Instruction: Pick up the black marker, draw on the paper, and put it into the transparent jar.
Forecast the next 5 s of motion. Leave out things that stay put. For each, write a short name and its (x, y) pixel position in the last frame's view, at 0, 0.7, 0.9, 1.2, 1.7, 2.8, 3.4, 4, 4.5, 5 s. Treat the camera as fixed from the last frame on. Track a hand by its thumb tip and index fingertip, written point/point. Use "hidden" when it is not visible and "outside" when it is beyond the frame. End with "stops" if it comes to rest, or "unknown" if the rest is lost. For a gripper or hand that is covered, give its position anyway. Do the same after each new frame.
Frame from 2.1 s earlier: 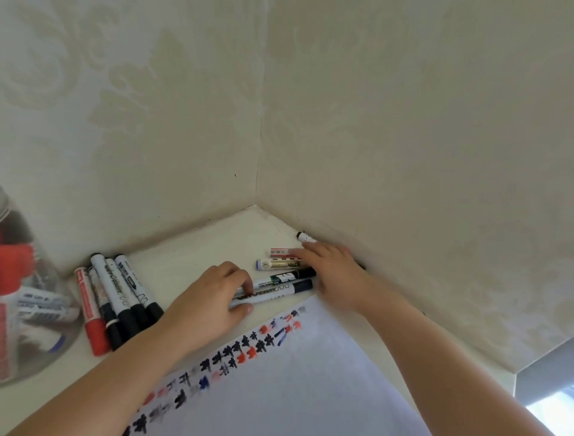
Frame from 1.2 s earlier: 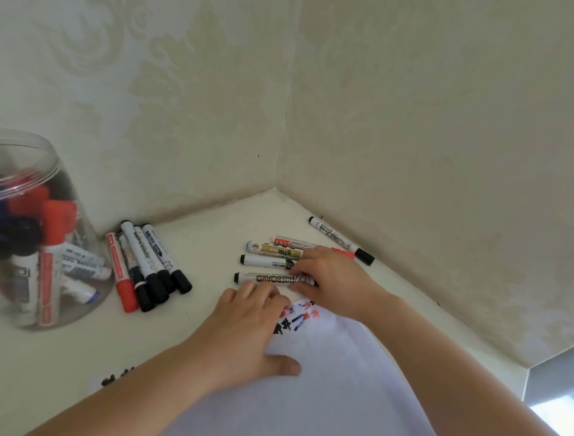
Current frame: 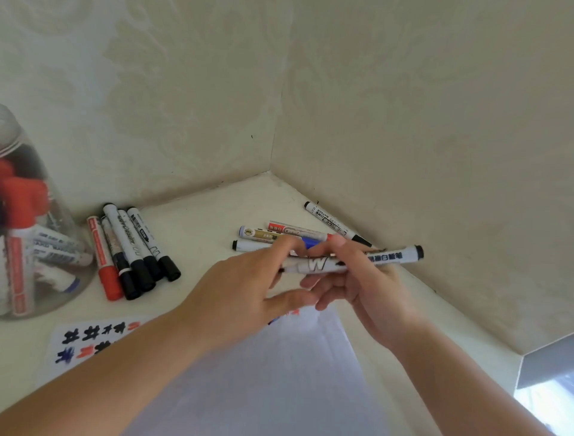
black-capped white whiteboard marker: (348, 262) (353, 276) (356, 274) (355, 278) (373, 272) (342, 280) (330, 236) outside hidden hidden
left hand: (320, 295)/(307, 256) (302, 328)/(292, 290) (301, 327)/(291, 288) (303, 327)/(290, 288) (294, 299)/(302, 260) (295, 289)/(295, 273) (286, 246)/(280, 237) unknown
right hand: (328, 240)/(311, 262) (307, 286)/(326, 296) (309, 286)/(327, 296) (307, 286)/(326, 297) (315, 265)/(335, 278) (302, 263)/(313, 282) (284, 224)/(302, 243) (240, 229)/(239, 230) (150, 202)/(152, 210) (309, 236)/(305, 239)

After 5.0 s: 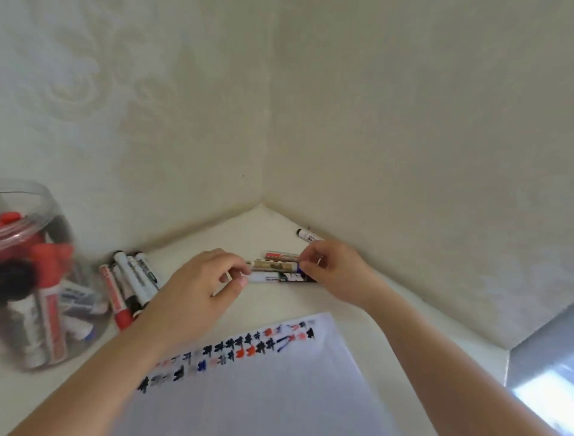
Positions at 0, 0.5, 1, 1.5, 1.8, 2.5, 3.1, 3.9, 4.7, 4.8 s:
white marker with black grip and cap: (281, 277) (295, 282) (345, 285) (354, 290) (365, 296) (355, 296) (355, 296) (339, 308) (250, 244) (198, 246)
left hand: (249, 275)/(259, 271) (281, 281)/(286, 270) (311, 301)/(310, 305) (328, 312)/(318, 299) (316, 342)/(303, 300) (313, 344)/(302, 316) (312, 342)/(303, 315) (295, 327)/(311, 295) (242, 270)/(251, 246) (203, 267)/(211, 257)
right hand: (301, 261)/(297, 264) (308, 295)/(306, 266) (301, 291)/(317, 299) (317, 291)/(331, 299) (319, 296)/(335, 308) (317, 312)/(334, 319) (318, 314)/(338, 319) (301, 318)/(302, 313) (269, 239)/(268, 260) (270, 247)/(276, 255)

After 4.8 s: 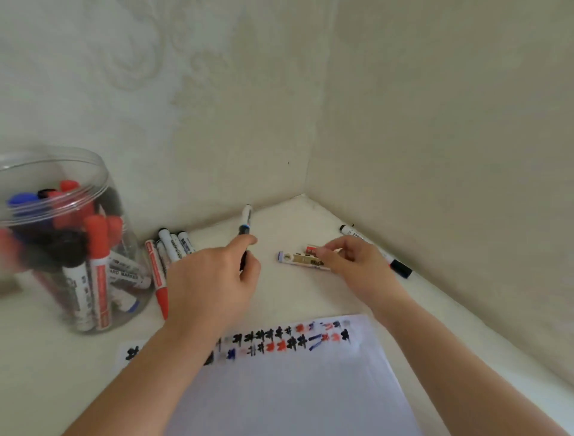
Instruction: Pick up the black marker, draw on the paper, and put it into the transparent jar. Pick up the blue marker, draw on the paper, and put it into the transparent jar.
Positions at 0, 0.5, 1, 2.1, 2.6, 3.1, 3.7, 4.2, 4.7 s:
white marker with black grip and cap: (244, 234) (201, 239) (216, 265) stops
blue marker with gold label: (309, 261) (319, 254) (343, 244) (383, 305) (401, 289) (406, 301) (396, 296) (394, 296) (411, 292)
left hand: (246, 256)/(254, 246) (253, 259)/(237, 264) (328, 293)/(323, 258) (355, 318)/(344, 314) (367, 342)/(338, 282) (334, 354)/(335, 311) (333, 353)/(334, 315) (333, 353)/(334, 314) (333, 321)/(336, 278)
right hand: (316, 243)/(321, 252) (329, 265)/(329, 246) (344, 266)/(338, 258) (344, 303)/(359, 311) (372, 281)/(376, 287) (357, 308)/(374, 312) (355, 309)/(377, 317) (352, 312)/(372, 320) (358, 283)/(378, 292)

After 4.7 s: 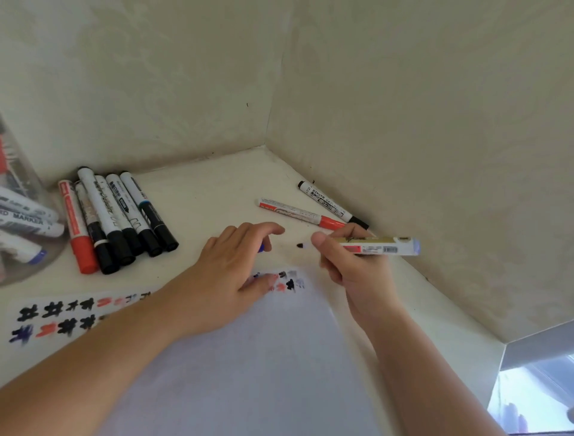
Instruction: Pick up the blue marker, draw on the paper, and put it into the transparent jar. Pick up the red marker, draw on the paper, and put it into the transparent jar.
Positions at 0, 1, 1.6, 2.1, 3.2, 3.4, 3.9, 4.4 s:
blue marker with gold label: (363, 245) (336, 253) (198, 190) (145, 183) (161, 200) stops
slim red marker: (301, 215) (301, 215) (301, 215) (294, 216) (325, 257) (359, 239) (352, 251) (351, 253)
left hand: (282, 275)/(289, 231) (295, 272)/(276, 272) (200, 223)/(213, 205) (181, 205)/(170, 214) (303, 277)/(292, 265) (296, 299)/(281, 242) (281, 305)/(279, 265) (283, 303)/(278, 272)
right hand: (310, 237)/(331, 246) (312, 244)/(336, 263) (289, 220)/(297, 228) (306, 218)/(302, 199) (296, 252)/(305, 261) (333, 233)/(316, 237) (303, 255)/(321, 262) (310, 261)/(331, 269)

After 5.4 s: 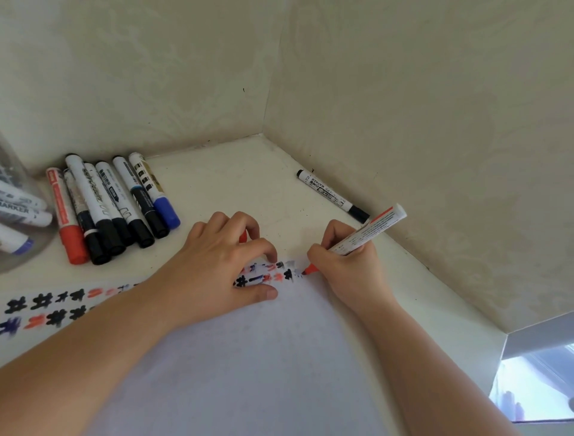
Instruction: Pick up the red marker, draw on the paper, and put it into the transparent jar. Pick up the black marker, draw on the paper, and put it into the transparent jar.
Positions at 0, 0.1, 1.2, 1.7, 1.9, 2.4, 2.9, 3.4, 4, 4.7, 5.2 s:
slim red marker: (356, 239) (361, 236) (332, 239) (325, 237) (329, 232) (208, 158) (156, 160) (171, 180) stops
black-capped white marker with black print: (333, 196) (333, 196) (333, 196) (333, 196) (333, 196) (333, 196) (330, 193) (312, 211) (329, 237) (357, 230) (354, 231)
left hand: (280, 293)/(276, 260) (280, 293)/(276, 261) (255, 255)/(287, 209) (284, 259)/(258, 257) (287, 262)/(255, 264) (205, 186)/(216, 174) (209, 213)/(187, 204) (288, 241)/(289, 241) (291, 258)/(284, 253) (282, 289)/(277, 260) (282, 290)/(277, 260)
right hand: (314, 252)/(332, 257) (318, 249)/(338, 256) (296, 230)/(295, 242) (295, 227)/(318, 251) (295, 224)/(319, 249) (292, 204)/(297, 199) (345, 208)/(339, 196) (277, 227)/(290, 224) (287, 235)/(303, 243) (314, 246)/(336, 250) (313, 247)/(335, 251)

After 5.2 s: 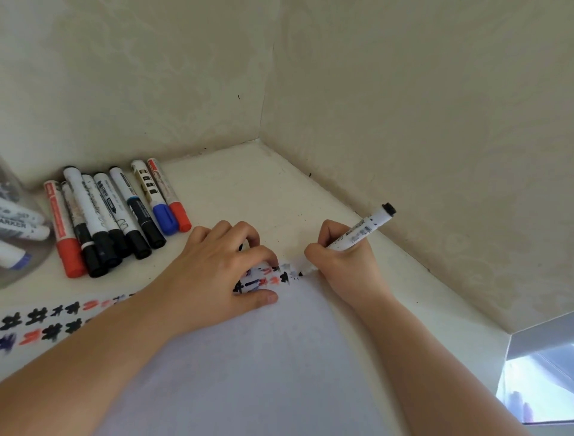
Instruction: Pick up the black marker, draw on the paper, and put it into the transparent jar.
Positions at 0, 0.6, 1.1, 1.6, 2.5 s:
black-capped white marker with black print: (350, 237) (351, 237) (342, 241) (316, 251) (202, 181)
left hand: (281, 297)/(276, 267) (285, 298)/(276, 267) (251, 259)/(282, 218) (276, 270)/(287, 227) (218, 213)/(224, 190)
right hand: (312, 252)/(334, 256) (313, 249)/(333, 252) (284, 243)/(310, 252) (271, 253)/(283, 258) (262, 229)/(264, 238)

